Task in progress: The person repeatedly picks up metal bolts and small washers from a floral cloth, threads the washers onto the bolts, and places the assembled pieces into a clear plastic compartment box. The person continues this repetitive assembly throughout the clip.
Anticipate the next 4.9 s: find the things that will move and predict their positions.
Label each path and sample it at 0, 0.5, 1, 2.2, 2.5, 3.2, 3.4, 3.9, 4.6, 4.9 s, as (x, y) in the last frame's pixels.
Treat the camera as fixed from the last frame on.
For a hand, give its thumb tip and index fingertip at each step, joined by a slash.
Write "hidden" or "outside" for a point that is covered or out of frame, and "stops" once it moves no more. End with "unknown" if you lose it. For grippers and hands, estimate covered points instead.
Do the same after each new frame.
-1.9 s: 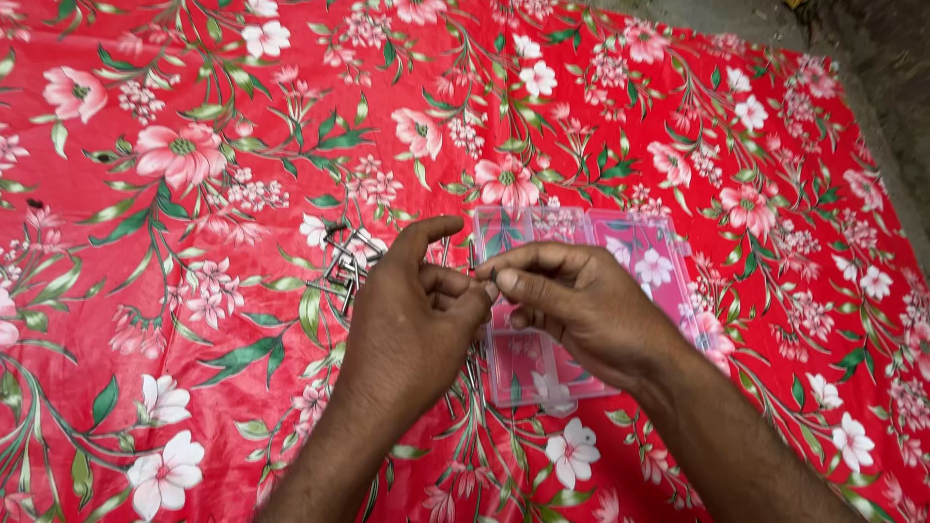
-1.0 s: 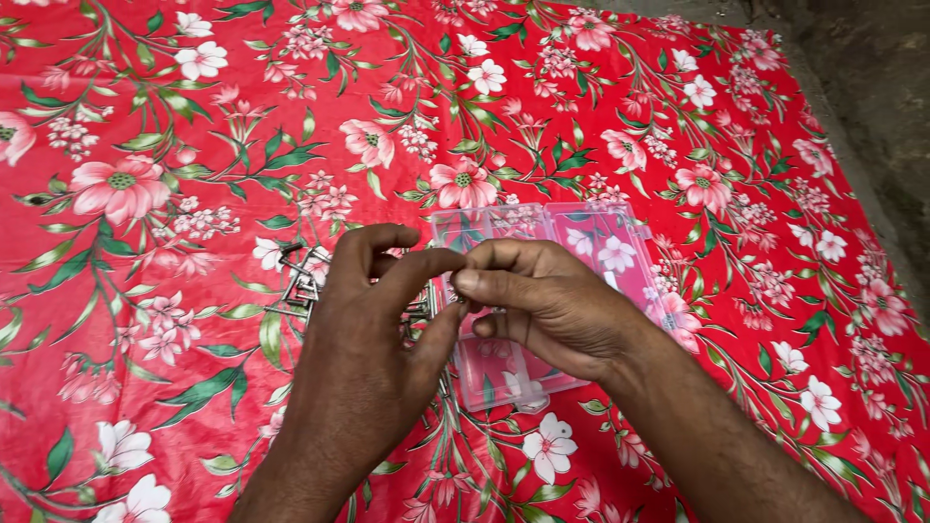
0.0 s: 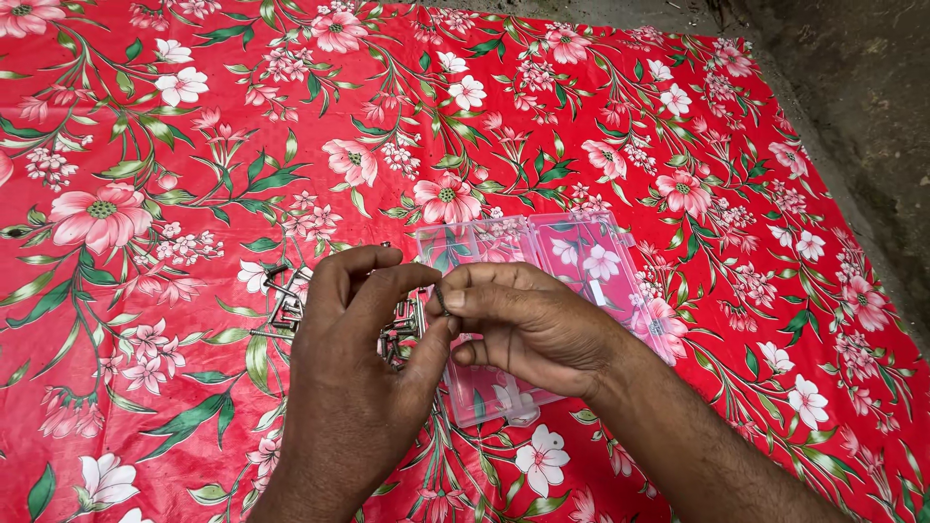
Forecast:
small black bolt: (437, 298) (439, 302) (435, 303) (430, 315) (435, 307) (448, 302) (447, 300) (518, 248) (521, 289) (524, 287)
left hand: (444, 330)/(427, 275) (436, 325)/(427, 301) (443, 332)/(432, 283) (442, 339)/(430, 289) (440, 331)/(425, 290) (437, 325)/(413, 295) (437, 323)/(410, 291) (415, 318)/(407, 292) stops
right hand: (459, 288)/(441, 301) (457, 290)/(438, 285) (453, 299)/(436, 254) (451, 304)/(426, 262) (450, 317)/(432, 259) (449, 320)/(440, 288) (455, 311)/(443, 290) (528, 253)/(519, 241) (539, 299)/(534, 285) (539, 298)/(533, 284)

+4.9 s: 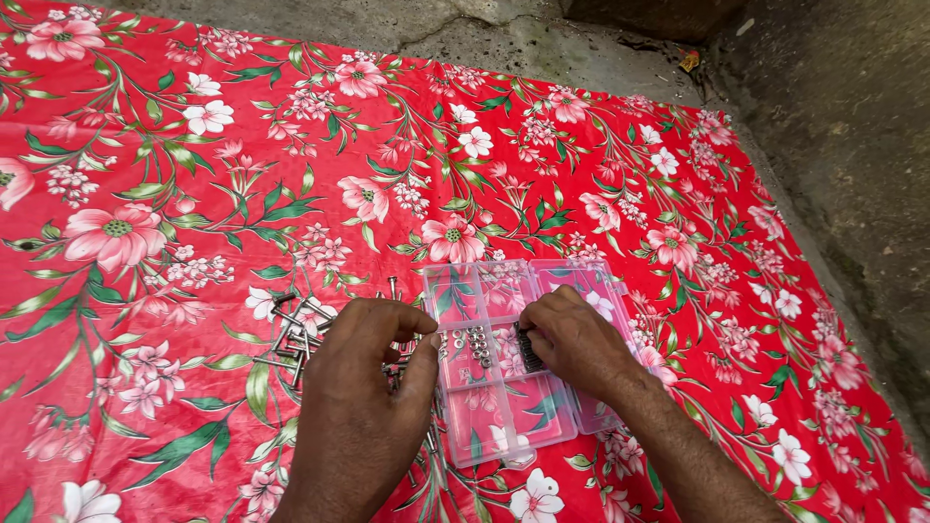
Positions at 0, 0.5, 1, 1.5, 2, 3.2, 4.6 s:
pile of metal bolts: (389, 372) (389, 372) (389, 372) (389, 372) (389, 372) (360, 375) (361, 383)
left hand: (431, 344)/(422, 324) (414, 338)/(406, 321) (311, 298)/(302, 295) (258, 410)/(239, 394) (283, 405)/(279, 396) (393, 406)/(397, 372) (325, 394)/(330, 356)
right hand: (534, 338)/(529, 324) (536, 345)/(521, 337) (529, 334)/(513, 325) (473, 378)/(458, 366) (473, 377)/(463, 364) (466, 391)/(454, 375) (418, 462)/(385, 416)

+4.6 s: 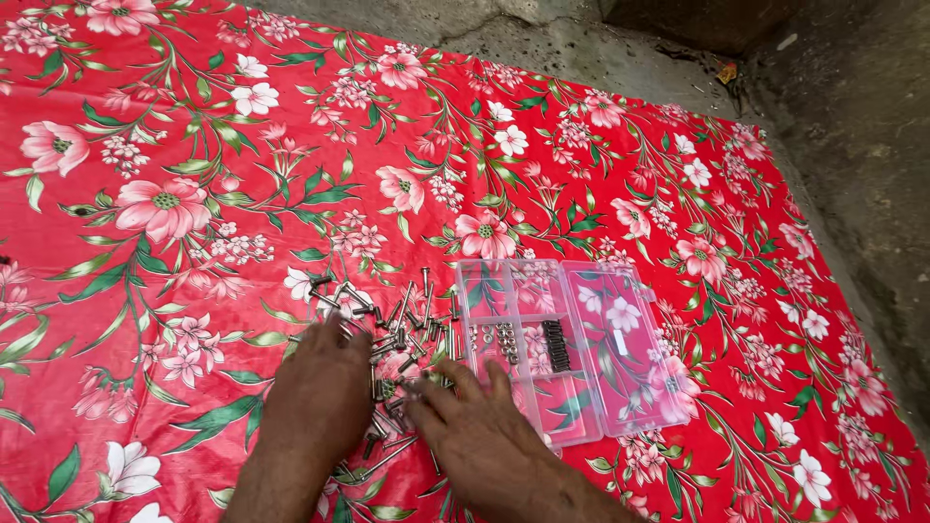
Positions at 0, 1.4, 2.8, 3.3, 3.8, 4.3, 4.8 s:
pile of metal bolts: (389, 363) (399, 365) (385, 372) (395, 371) (394, 369) (441, 370) (441, 370)
left hand: (354, 372)/(361, 335) (448, 441)/(456, 352) (343, 339)/(319, 291) (394, 413)/(361, 298) (369, 361)/(347, 296) (318, 319)/(319, 292) (336, 319)/(339, 298)
right hand: (442, 445)/(412, 397) (513, 351)/(495, 346) (443, 424)/(419, 393) (457, 404)/(436, 371) (433, 421)/(419, 389) (439, 433)/(432, 419) (421, 421)/(420, 402)

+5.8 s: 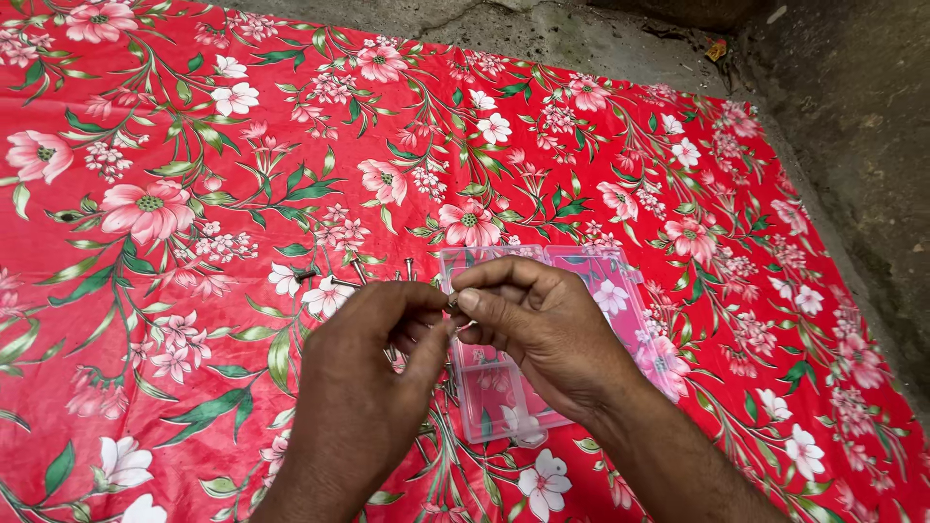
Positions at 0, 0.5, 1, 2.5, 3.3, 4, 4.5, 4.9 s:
small black bolt: (453, 302) (456, 331) (478, 328) (488, 314) (485, 319) (496, 321) (502, 325) (490, 312)
left hand: (448, 327)/(439, 299) (452, 351)/(457, 315) (484, 359)/(479, 310) (491, 351)/(487, 296) (488, 348)/(490, 300) (487, 345)/(475, 320) (487, 342)/(481, 322) (480, 338)/(476, 319)
right hand: (477, 296)/(463, 286) (475, 334)/(467, 338) (496, 322)/(485, 325) (505, 318)/(488, 326) (501, 321)/(485, 321) (492, 337)/(494, 318) (493, 341)/(502, 321) (505, 323)/(490, 311)

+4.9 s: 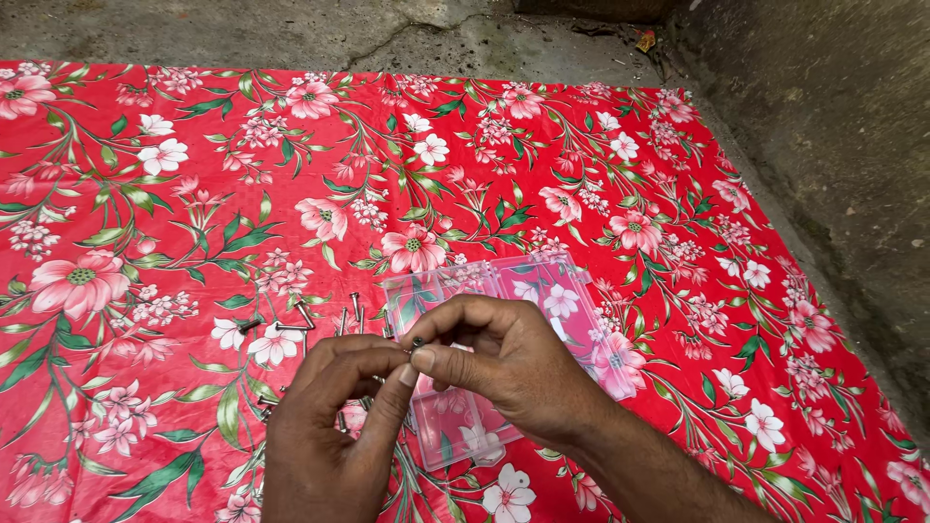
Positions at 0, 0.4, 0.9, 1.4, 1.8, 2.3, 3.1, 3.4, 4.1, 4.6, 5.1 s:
small black bolt: (417, 347) (415, 361) (410, 367) (519, 263) (490, 317) (490, 334) hidden hidden hidden hidden hidden
left hand: (410, 375)/(405, 356) (422, 392)/(418, 337) (419, 394)/(413, 344) (404, 377)/(399, 332) (399, 377)/(399, 345) (401, 378)/(401, 349) (400, 376)/(403, 348) (338, 352)/(335, 319) (325, 351)/(320, 324) (332, 356)/(331, 327) (333, 362)/(332, 332)
right hand: (429, 357)/(418, 346) (428, 357)/(419, 356) (429, 361)/(410, 338) (519, 271)/(517, 262) (500, 324)/(492, 309) (502, 340)/(494, 330) (505, 341)/(494, 329) (514, 306)/(508, 291) (503, 344)/(494, 334) stops

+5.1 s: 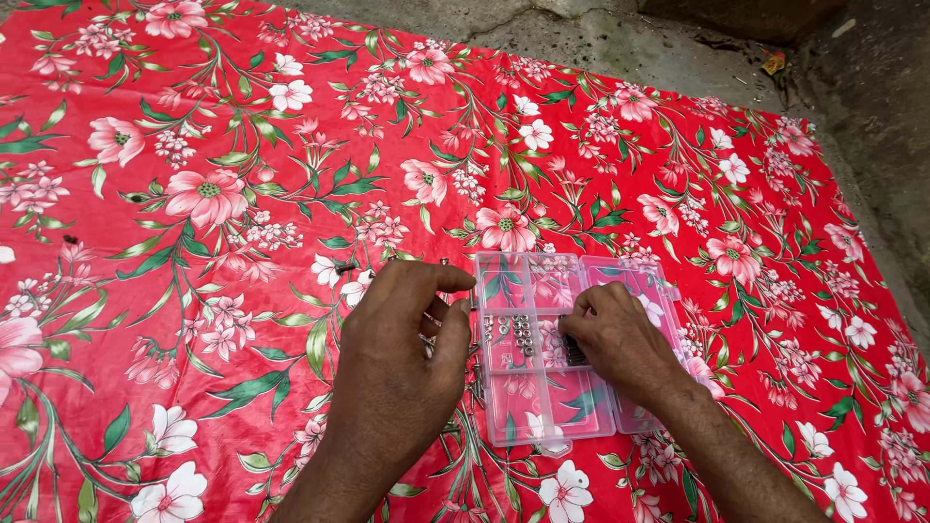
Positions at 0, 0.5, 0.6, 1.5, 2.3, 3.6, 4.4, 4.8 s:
left hand: (457, 313)/(463, 285) (463, 315)/(466, 286) (462, 316)/(466, 287) (395, 278)/(386, 262) (319, 316)/(321, 306) (433, 424)/(437, 324) (428, 357)/(432, 324) (401, 362)/(411, 325)
right hand: (578, 338)/(568, 330) (591, 321)/(575, 311) (597, 324)/(570, 315) (588, 321)/(563, 310) (561, 333)/(521, 322) (548, 348)/(515, 332) stops

